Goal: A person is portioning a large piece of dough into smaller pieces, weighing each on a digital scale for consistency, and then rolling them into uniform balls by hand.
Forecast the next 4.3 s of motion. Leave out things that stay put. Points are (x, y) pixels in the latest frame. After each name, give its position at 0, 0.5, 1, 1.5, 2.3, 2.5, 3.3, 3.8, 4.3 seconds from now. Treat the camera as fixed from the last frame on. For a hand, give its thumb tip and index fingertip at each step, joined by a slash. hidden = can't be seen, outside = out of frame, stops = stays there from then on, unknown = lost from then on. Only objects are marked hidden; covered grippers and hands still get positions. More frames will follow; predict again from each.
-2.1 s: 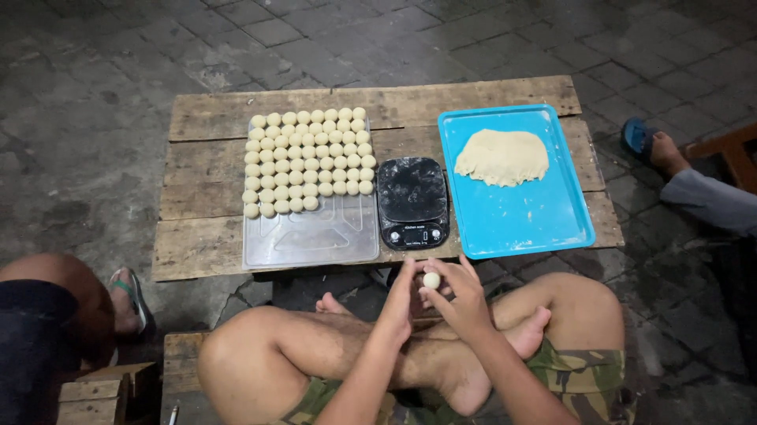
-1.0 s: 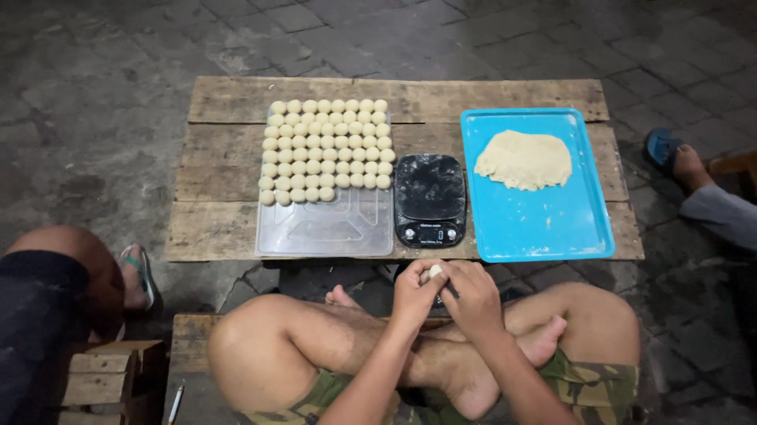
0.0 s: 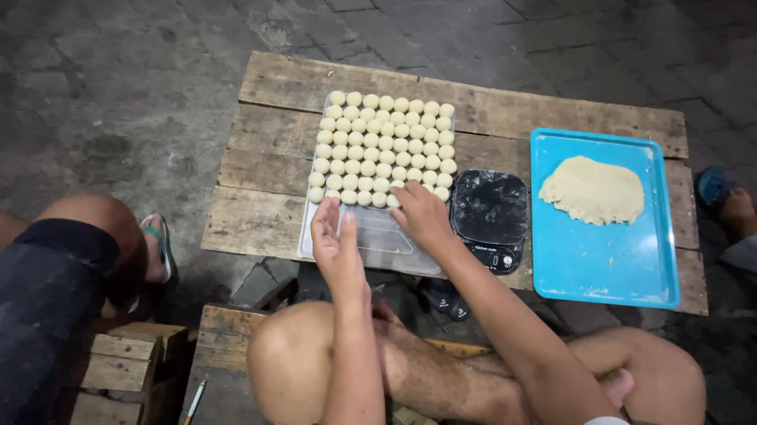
left hand: (352, 214)/(330, 198) (360, 215)/(342, 199) (510, 308)/(498, 307) (588, 312)/(587, 302) (576, 308)/(559, 299) (574, 306)/(557, 297) (605, 305)/(577, 295) (609, 299)/(581, 292) (607, 299)/(578, 289)
right hand: (391, 211)/(393, 194) (391, 234)/(395, 205) (625, 244)/(622, 239) (612, 256)/(641, 238) (565, 202)/(567, 183) (553, 216)/(551, 186) (542, 176)/(569, 154) (558, 177)/(585, 163) (572, 183)/(611, 170)

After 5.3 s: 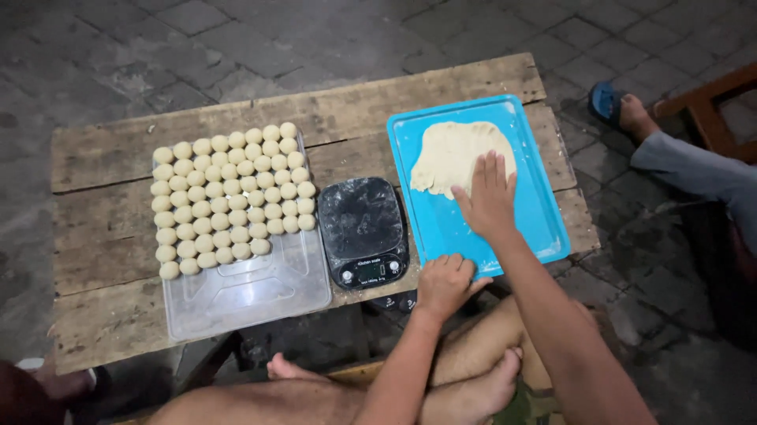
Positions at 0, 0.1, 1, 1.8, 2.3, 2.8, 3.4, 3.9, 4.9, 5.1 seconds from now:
right hand: (453, 192)/(481, 160) (448, 205)/(474, 169) (427, 203)/(447, 170) (422, 215)/(432, 180) (455, 155)/(478, 127) (497, 146)/(513, 119) (411, 161)/(434, 134) (417, 145)/(434, 127) (421, 194)/(446, 158) (427, 209)/(443, 173)

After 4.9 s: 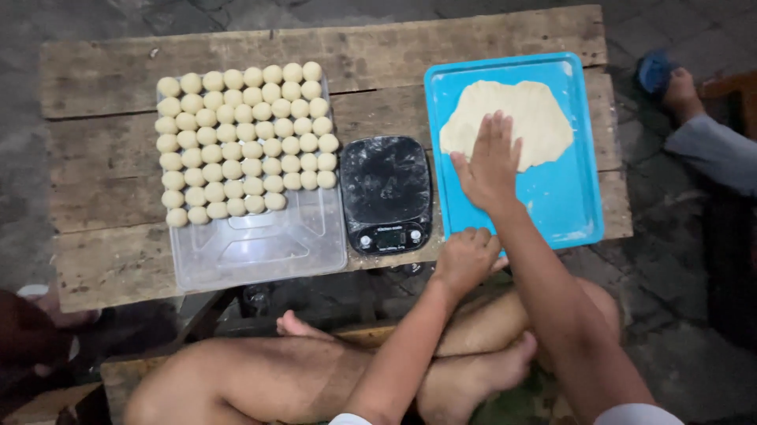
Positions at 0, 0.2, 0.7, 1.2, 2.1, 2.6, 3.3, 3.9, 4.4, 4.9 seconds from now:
small lump of dough: hidden hidden hidden hidden hidden (471, 162) (476, 213) (433, 212) (392, 181) (389, 189)
left hand: (512, 259)/(487, 251) (515, 257)/(488, 249) (503, 256)/(483, 252) (497, 258)/(483, 249) (507, 253)/(490, 238) (508, 251)/(489, 240) (469, 231)/(460, 204) (444, 224)/(439, 217) (396, 187)/(395, 178) (487, 277)/(488, 267)
right hand: (453, 160)/(486, 123) (458, 178)/(481, 141) (453, 191)/(462, 161) (455, 184)/(448, 158) (483, 167)/(482, 157) (477, 176)/(476, 172) (515, 220)/(510, 193) (487, 210)/(482, 189) (492, 199)/(488, 185) (488, 197)/(497, 174)

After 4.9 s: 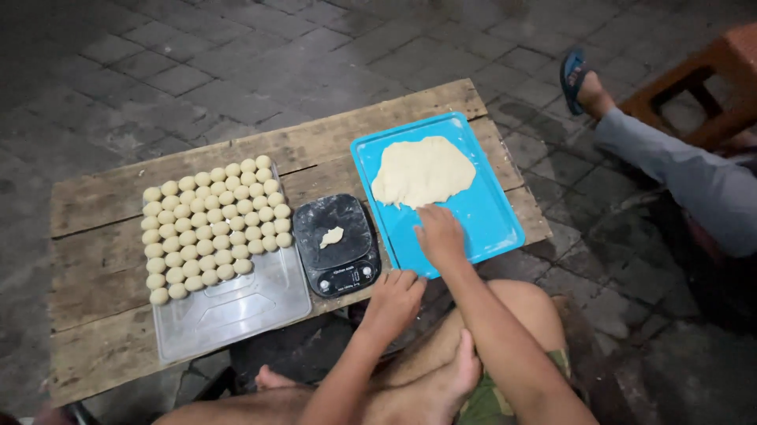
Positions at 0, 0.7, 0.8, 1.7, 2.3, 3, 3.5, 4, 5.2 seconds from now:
thin strip of dough: hidden hidden hidden hidden hidden (423, 221) (350, 227) (330, 230) (363, 228)
left hand: (422, 291)/(421, 283) (417, 284)/(415, 286) (418, 284)/(415, 286) (421, 277)/(413, 285) (421, 275)/(414, 282) (423, 278)/(418, 284) (420, 279)/(417, 285) (413, 274)/(410, 285) (423, 280)/(417, 286)
right hand: (418, 229)/(418, 209) (419, 212)/(420, 204) (423, 212)/(425, 204) (425, 212)/(425, 207) (423, 220)/(423, 208) (422, 231)/(420, 220) (358, 231)/(351, 220) (331, 241)/(329, 234) (381, 222)/(368, 213)

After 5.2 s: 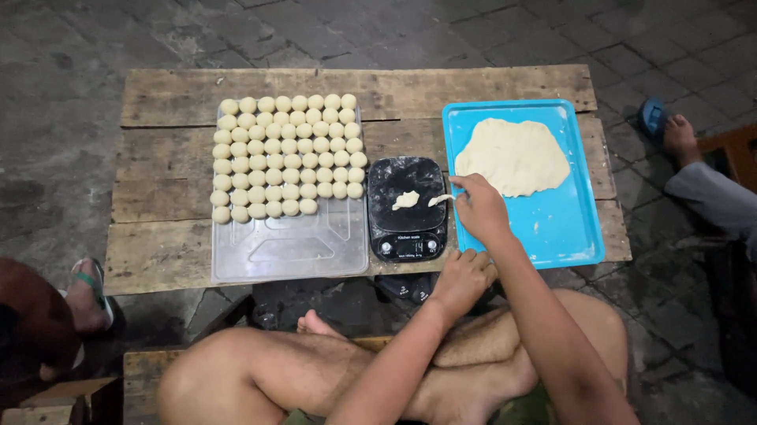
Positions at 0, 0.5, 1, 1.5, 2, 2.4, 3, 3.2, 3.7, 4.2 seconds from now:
right hand: (462, 198)/(449, 185) (442, 204)/(443, 198) (405, 200)/(410, 203) (493, 201)/(501, 194) (498, 207)/(499, 205) (433, 200)/(428, 198) (476, 190)/(479, 188) (506, 224)/(511, 217) (491, 207)/(501, 203) (493, 205)/(496, 203)

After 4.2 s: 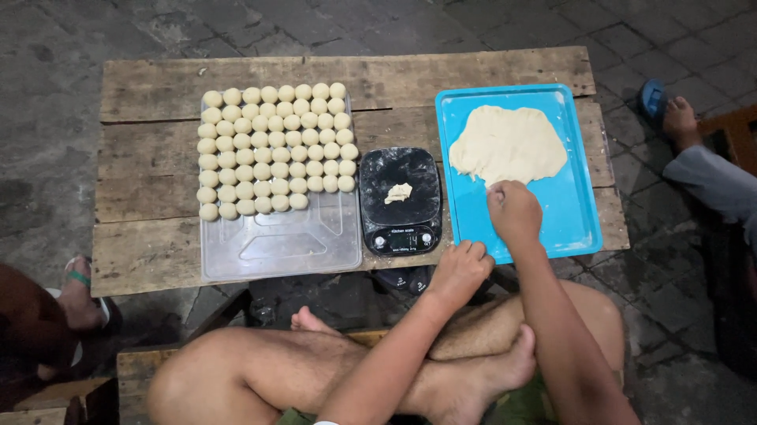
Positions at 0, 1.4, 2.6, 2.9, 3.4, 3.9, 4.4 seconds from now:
left hand: (487, 260)/(480, 264) (463, 235)/(466, 225) (398, 196)/(409, 190) (392, 196)/(402, 188) (393, 259)/(395, 246) (402, 297)/(396, 295) (395, 225)/(398, 205)
right hand: (490, 194)/(493, 193) (575, 223)/(587, 212) (515, 201)/(513, 194) (514, 199)/(512, 193) (509, 205)/(509, 196) (488, 204)/(498, 187) (492, 198)/(494, 189)

